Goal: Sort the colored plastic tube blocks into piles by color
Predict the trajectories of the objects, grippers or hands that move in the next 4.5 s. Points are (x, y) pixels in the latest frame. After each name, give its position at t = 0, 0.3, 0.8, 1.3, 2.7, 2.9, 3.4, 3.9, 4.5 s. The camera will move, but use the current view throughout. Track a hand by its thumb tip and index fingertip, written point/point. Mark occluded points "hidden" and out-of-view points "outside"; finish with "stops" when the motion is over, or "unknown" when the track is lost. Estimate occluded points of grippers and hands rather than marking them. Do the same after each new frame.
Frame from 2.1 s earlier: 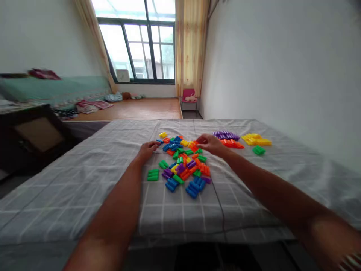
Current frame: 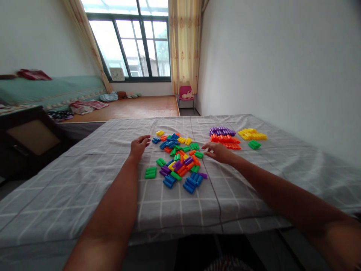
left hand: (149, 139)/(151, 137) (148, 141)/(149, 139) (153, 148)/(155, 147) (143, 158)/(143, 153) (140, 152)/(140, 152) stops

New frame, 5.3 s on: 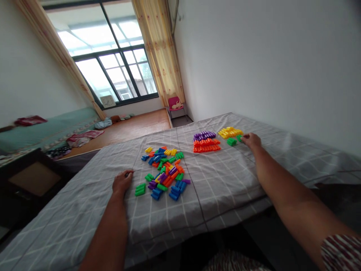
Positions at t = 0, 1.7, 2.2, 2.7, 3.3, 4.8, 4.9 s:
green tube block: (179, 155) (196, 145) (245, 133) (242, 140) (242, 140) hidden hidden
green tube block: hidden (171, 159) (171, 159) (171, 159) (171, 159) (237, 139) (237, 139)
right hand: (239, 135)/(240, 135) (197, 144)/(198, 141) (245, 131)/(247, 130) (243, 137)/(245, 138) (191, 147)/(188, 146) (236, 138)/(240, 137) (237, 137)/(240, 138)

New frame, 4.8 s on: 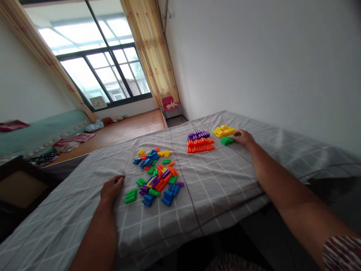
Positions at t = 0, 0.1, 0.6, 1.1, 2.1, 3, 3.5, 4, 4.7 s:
green tube block: (166, 161) (166, 161) (166, 161) (164, 162) (236, 135) (228, 143) (228, 143) hidden hidden
green tube block: (152, 169) (152, 169) (152, 169) (152, 169) (152, 169) (152, 169) (152, 165) (236, 127) (238, 138)
right hand: (230, 137)/(234, 136) (231, 135)/(234, 137) (224, 131)/(223, 131) (164, 166)/(161, 163) (238, 132)/(241, 134) (164, 163)/(162, 164) (154, 167)/(151, 168) (241, 127)/(242, 128) (246, 129)/(246, 126)

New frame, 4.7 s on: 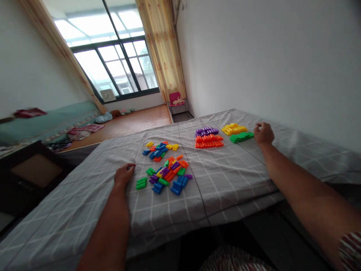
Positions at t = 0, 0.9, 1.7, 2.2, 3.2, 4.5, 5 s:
green tube block: (151, 172) hidden (253, 129) (252, 134) (252, 134) hidden hidden
green three-tube block: (141, 183) (141, 183) (141, 183) (141, 183) (141, 183) (238, 138) (245, 143)
purple tube block: (165, 172) (165, 172) (165, 172) (165, 172) (164, 156) (175, 160) (175, 160)

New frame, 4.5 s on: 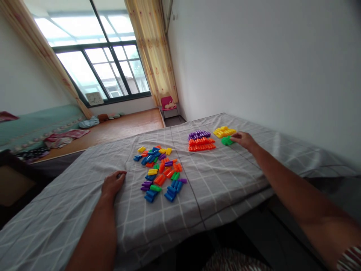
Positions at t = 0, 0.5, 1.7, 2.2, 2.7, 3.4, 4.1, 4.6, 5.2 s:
green three-tube block: (228, 141) (235, 145) stops
green tube block: (157, 166) (157, 166) (164, 155) (242, 141) (240, 144) stops
green tube block: hidden hidden hidden hidden hidden (150, 166) (150, 166) (148, 166) (190, 137)
right hand: (229, 138)/(230, 138) (237, 140)/(238, 140) (164, 155)/(162, 152) (243, 141)/(243, 139) (243, 140)/(242, 139) (175, 150)/(171, 149) (157, 145)/(156, 145) (154, 168)/(149, 165) (196, 137)/(195, 134)

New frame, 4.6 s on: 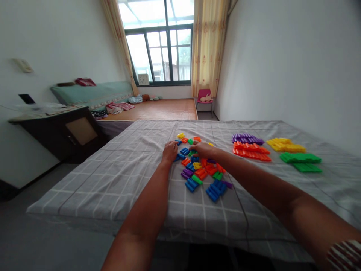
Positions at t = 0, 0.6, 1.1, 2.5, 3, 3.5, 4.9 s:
green tube block: (192, 152) (252, 137) (338, 164) (341, 171) hidden hidden hidden
green tube block: (197, 180) (197, 180) (197, 180) (219, 157) (313, 159) (304, 163) (316, 159)
orange tube block: hidden hidden hidden hidden (205, 167) (205, 167) (246, 141)
right hand: (193, 156)/(189, 151) (252, 139)/(251, 135) (332, 163)/(334, 163) (218, 160)/(216, 153) (315, 156)/(316, 157) (311, 163)/(313, 165) (250, 142)/(252, 138)

